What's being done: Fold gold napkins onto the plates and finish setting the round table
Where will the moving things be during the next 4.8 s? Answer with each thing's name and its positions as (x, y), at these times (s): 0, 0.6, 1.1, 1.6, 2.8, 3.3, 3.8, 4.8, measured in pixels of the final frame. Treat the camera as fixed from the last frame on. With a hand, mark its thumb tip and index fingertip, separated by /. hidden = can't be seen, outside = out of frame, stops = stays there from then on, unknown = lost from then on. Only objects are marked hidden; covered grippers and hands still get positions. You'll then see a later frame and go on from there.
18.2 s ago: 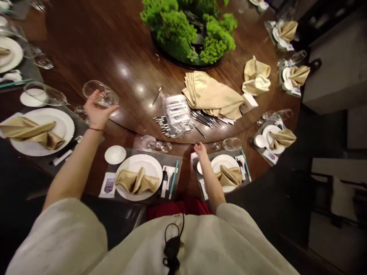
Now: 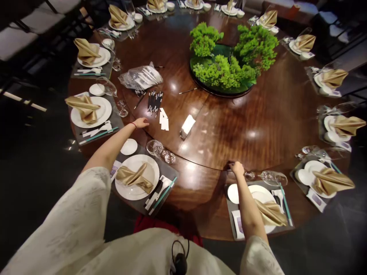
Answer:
bundle of black chopsticks: (154, 102) (154, 102) (154, 102) hidden (214, 138) (216, 150) (202, 151) (190, 176)
single black chopstick: (188, 91) (188, 91) (199, 108) hidden hidden hidden hidden hidden
clear plastic bag of packets: (142, 78) (142, 78) (142, 78) (142, 78) (142, 78) (142, 78) (142, 78) (201, 130)
left hand: (153, 124)/(149, 122) (155, 128)/(158, 122) (164, 137)/(169, 134) (162, 133)/(159, 131) (168, 125)/(169, 114) (215, 164)/(212, 147) (212, 151)/(205, 151) (197, 172)/(190, 175)
right hand: (235, 155)/(231, 159) (195, 115)/(193, 111) (207, 115)/(207, 116) unknown

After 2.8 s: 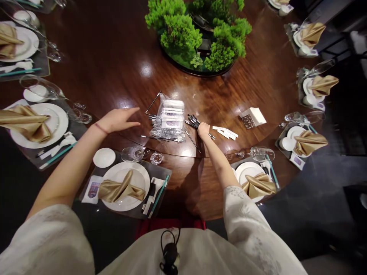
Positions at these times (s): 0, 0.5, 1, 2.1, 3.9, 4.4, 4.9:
bundle of black chopsticks: (199, 127) (201, 139) (187, 143) (180, 173) (181, 168) (186, 171) (187, 179)
clear plastic bag of packets: (171, 118) (171, 118) (171, 118) (183, 118) (232, 105) stops
left hand: (141, 123)/(139, 109) (203, 158)/(197, 140) (199, 141)/(192, 143) (188, 168)/(181, 172) (187, 161)/(184, 163) (195, 172)/(189, 170) (191, 181)/(187, 179)
right hand: (201, 126)/(201, 126) (197, 137)/(196, 136) (189, 152)/(189, 143) (198, 121)/(197, 119) (198, 146)/(200, 143) (186, 184)/(185, 173) unknown

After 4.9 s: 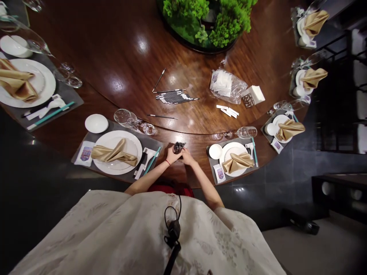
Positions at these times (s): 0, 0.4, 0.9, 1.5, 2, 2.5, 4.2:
bundle of black chopsticks: (178, 149) (171, 148) (169, 150) (168, 149) (168, 147) (168, 145) (177, 137)
bundle of black chopsticks: (175, 97) (175, 97) (171, 96) (183, 104) (202, 104) (190, 106) hidden
left hand: (182, 152)/(178, 150) (176, 146)/(173, 145) (175, 148)/(173, 147) (174, 147)/(172, 146) (175, 146)/(172, 145) (175, 144)/(172, 143) (178, 137)/(181, 131)

